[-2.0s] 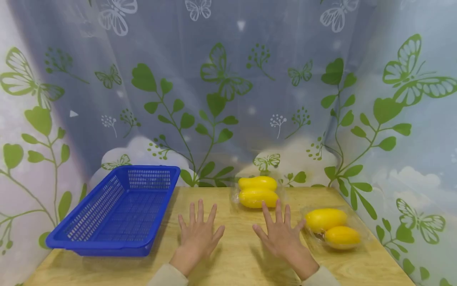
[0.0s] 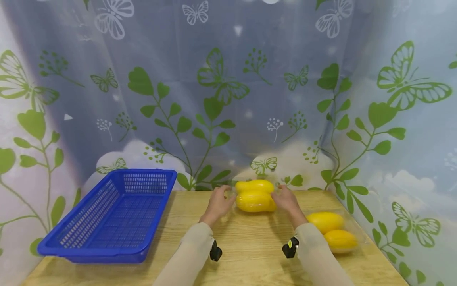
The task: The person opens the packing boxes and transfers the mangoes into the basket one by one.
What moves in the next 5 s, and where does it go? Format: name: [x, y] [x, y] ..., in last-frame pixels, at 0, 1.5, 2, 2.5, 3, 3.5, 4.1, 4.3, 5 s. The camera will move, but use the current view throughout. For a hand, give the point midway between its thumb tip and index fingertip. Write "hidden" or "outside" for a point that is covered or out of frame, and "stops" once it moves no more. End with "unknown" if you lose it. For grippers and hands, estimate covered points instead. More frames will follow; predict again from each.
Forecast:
clear plastic clamshell box of mangoes: [255, 195] [245, 205] [242, 211] [240, 215] [239, 218] stops
left hand: [234, 189] [225, 198] [221, 205] [219, 209] [217, 212] [217, 217] stops
right hand: [273, 187] [264, 203] [261, 209] [260, 213] [259, 215] [258, 216] [255, 216] stops

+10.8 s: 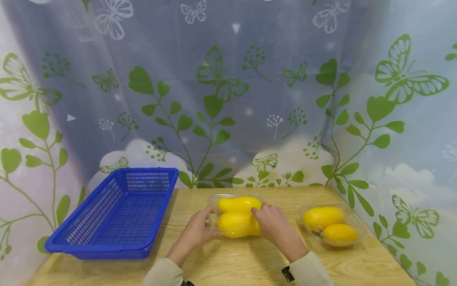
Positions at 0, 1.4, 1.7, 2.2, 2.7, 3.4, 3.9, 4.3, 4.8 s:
right hand: [257, 214] [267, 209] [264, 210] stops

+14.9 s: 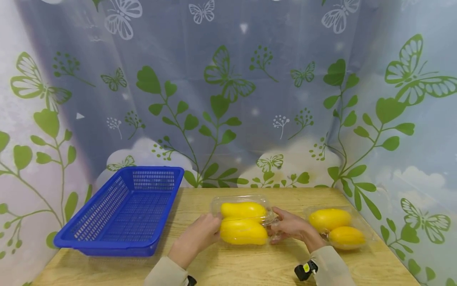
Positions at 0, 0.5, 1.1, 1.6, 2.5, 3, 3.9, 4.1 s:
left hand: [219, 223] [215, 227] [218, 219] [212, 198] [212, 185] [213, 186] [212, 198] [212, 195]

